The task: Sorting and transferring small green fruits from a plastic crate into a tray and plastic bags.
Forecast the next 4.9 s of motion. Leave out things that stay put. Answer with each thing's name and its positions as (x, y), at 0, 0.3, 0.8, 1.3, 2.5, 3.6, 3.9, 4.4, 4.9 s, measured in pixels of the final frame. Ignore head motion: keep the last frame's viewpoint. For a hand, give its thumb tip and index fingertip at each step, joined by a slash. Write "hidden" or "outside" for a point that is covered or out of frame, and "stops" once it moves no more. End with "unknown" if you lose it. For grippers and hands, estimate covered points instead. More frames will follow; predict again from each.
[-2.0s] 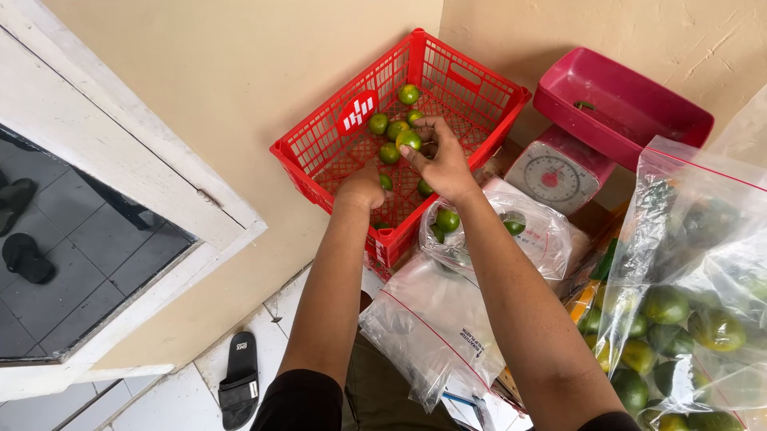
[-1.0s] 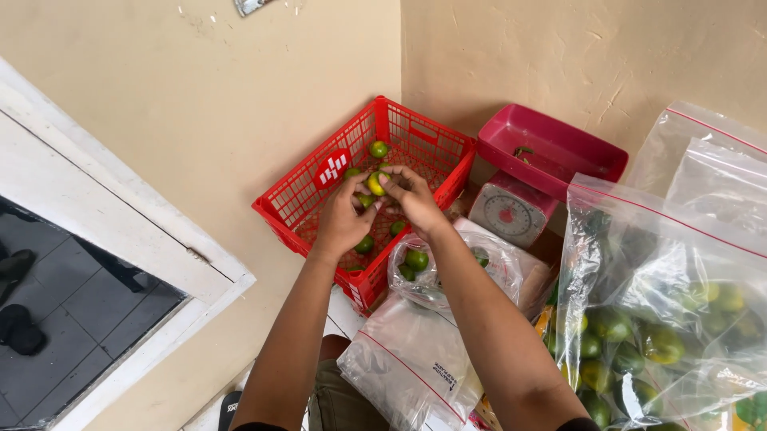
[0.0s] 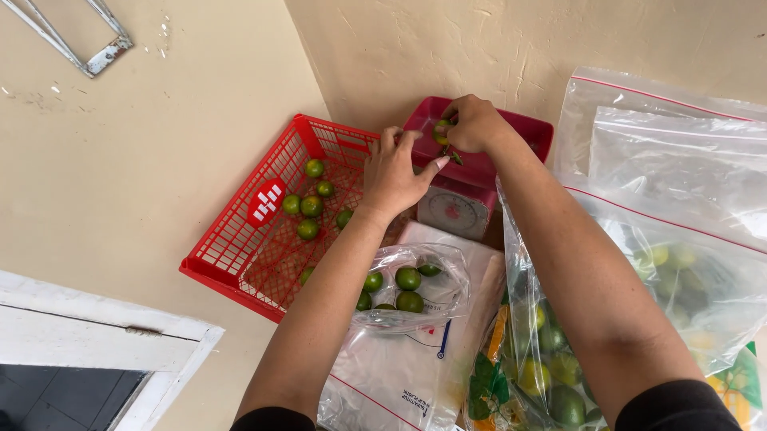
yellow-green citrus fruit: (442, 129) (430, 144) (432, 146) stops
large green citrus fruit: hidden hidden hidden hidden (309, 250) (276, 209) (271, 211) (278, 212) (278, 214)
green citrus fruit: (345, 219) (345, 219) (345, 219) (345, 219) hidden (294, 203) stops
left hand: (442, 163)/(419, 139) (443, 167)/(421, 140) (396, 171)/(399, 147) (292, 231)/(289, 218) (304, 263)/(307, 235) (277, 204)/(275, 194) (268, 208)/(271, 192) stops
right hand: (439, 133)/(444, 122) (430, 147)/(430, 137) (438, 141)/(433, 121) (306, 218)/(297, 208) (338, 254)/(333, 233) (292, 208)/(293, 187) (291, 208)/(294, 187) (292, 200)/(286, 190) (290, 210)/(289, 191)

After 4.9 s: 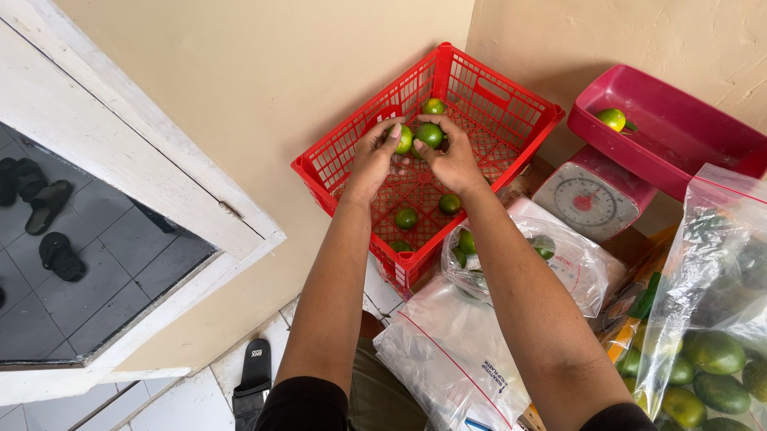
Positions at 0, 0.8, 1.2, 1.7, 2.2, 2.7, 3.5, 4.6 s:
large green citrus fruit: (400, 139) (401, 139) (396, 135) (392, 144) (399, 140) (411, 142) (545, 87) (616, 106)
green citrus fruit: (428, 135) (429, 132) (431, 133) (427, 158) (419, 193) (428, 192) stops
left hand: (398, 127)/(403, 118) (403, 133)/(408, 115) (389, 124)/(391, 116) (384, 129)/(397, 123) (404, 135)/(391, 127) (405, 130)/(406, 122) (440, 118)/(444, 119) (627, 135)/(622, 127)
right hand: (415, 139)/(419, 119) (424, 128)/(428, 117) (421, 131)/(433, 120) (417, 166)/(431, 148) (429, 188)/(420, 178) (412, 143)/(410, 126) (544, 82)/(555, 61) (640, 112)/(636, 108)

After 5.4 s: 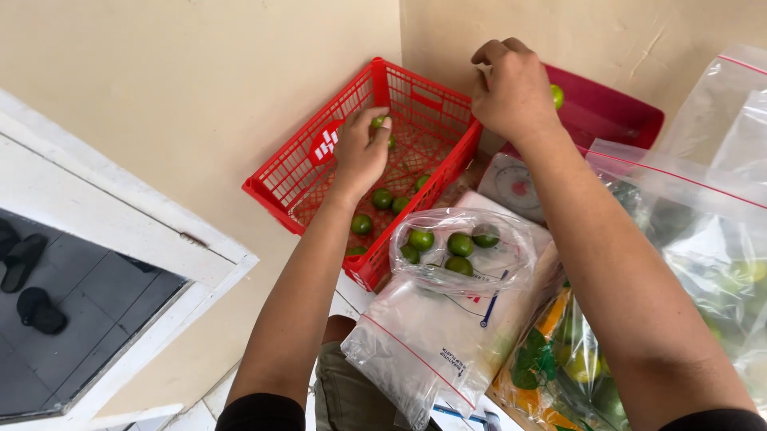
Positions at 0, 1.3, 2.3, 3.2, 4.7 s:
green citrus fruit: (361, 224) (352, 187) (337, 168) (342, 168) (347, 168)
green citrus fruit: (400, 205) hidden (368, 165) stops
left hand: (387, 122)/(389, 112) (356, 185)/(363, 180) (352, 161)/(341, 156) (348, 161)/(348, 149) (344, 157)/(350, 150)
right hand: (483, 76)/(476, 63) (400, 228)/(382, 183) (370, 155)/(364, 151) (369, 179)/(370, 152) (367, 165)/(366, 146)

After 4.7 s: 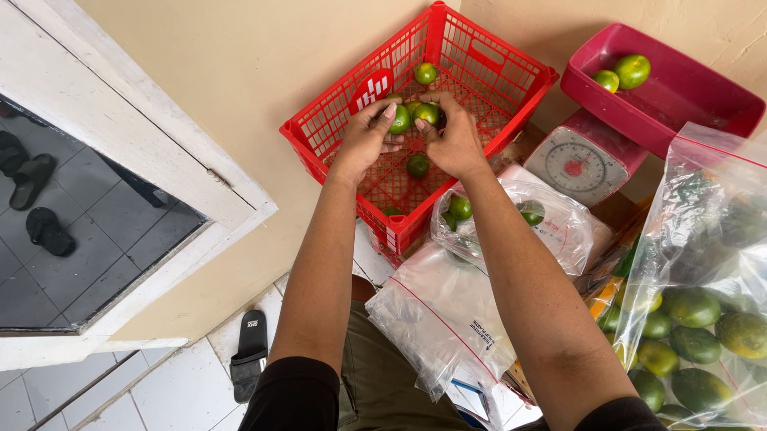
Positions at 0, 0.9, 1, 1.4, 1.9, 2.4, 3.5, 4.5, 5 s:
green citrus fruit: (397, 119) (384, 117) (377, 118) (374, 122) (371, 121) (378, 132) (407, 121) (418, 108) (621, 24)
green citrus fruit: (425, 115) (426, 117) (421, 128) (410, 163) (413, 162) (415, 158) hidden (424, 153) (424, 153)
left hand: (394, 106)/(400, 99) (397, 108)/(394, 99) (391, 109)/(389, 101) (387, 118)/(384, 111) (385, 116)/(381, 108) (390, 133)/(388, 126) (402, 108)/(392, 112) (400, 121)/(403, 103) (438, 120)/(447, 107)
right hand: (419, 117)/(421, 96) (421, 116)/(416, 103) (414, 133)/(411, 117) (405, 174)/(403, 159) (414, 183)/(405, 167) (425, 176)/(415, 160) (406, 136)/(407, 106) (417, 112)/(424, 91) (608, 37)/(630, 9)

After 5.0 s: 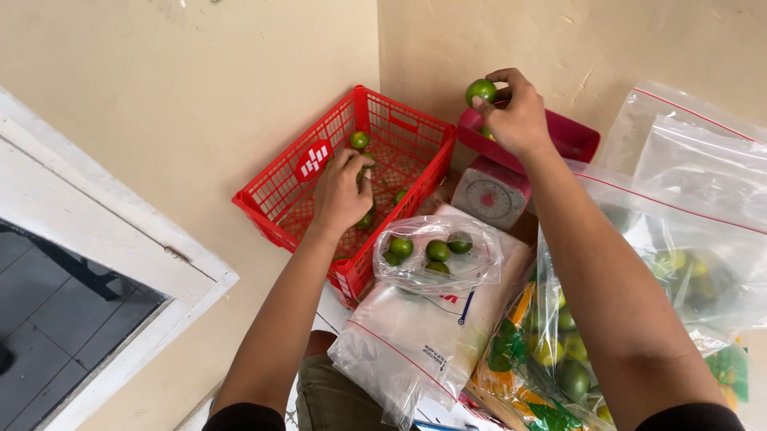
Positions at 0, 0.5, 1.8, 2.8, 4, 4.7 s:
green citrus fruit: (481, 93) (517, 138) stops
green citrus fruit: (370, 207) (370, 207) (370, 207) (359, 204) (356, 169) (359, 168)
green citrus fruit: (342, 259) (342, 259) (342, 259) (346, 258) (327, 174) (333, 175)
left hand: (366, 176)/(371, 165) (501, 158)/(502, 129) (350, 222)/(352, 215) (360, 250)/(345, 242) (333, 169)/(330, 160) (329, 169)/(331, 158)
right hand: (476, 102)/(486, 83) (514, 144)/(522, 129) (366, 203)/(362, 182) (366, 221)/(378, 202) (352, 172)/(356, 155) (352, 171)/(360, 156)

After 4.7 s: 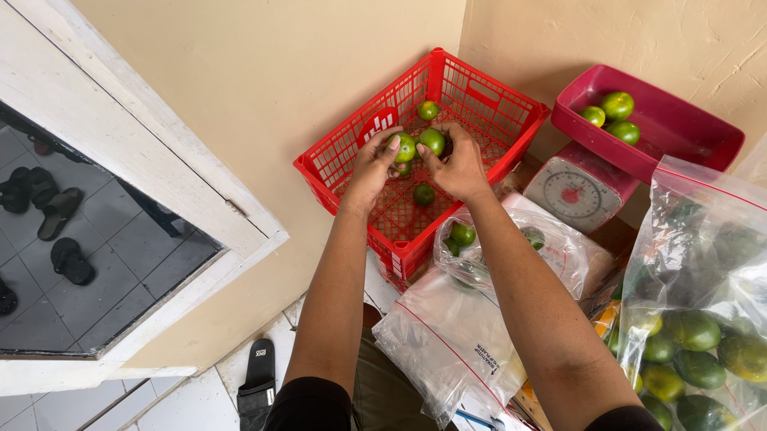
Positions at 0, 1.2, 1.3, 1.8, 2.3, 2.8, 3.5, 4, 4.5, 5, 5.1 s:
left hand: (397, 139)/(399, 128) (417, 157)/(408, 129) stops
right hand: (422, 145)/(433, 129) (422, 147)/(422, 128) (424, 143)/(423, 127) (424, 145)/(430, 127) (426, 143)/(432, 126) (428, 141)/(433, 127) (430, 139)/(432, 126) stops

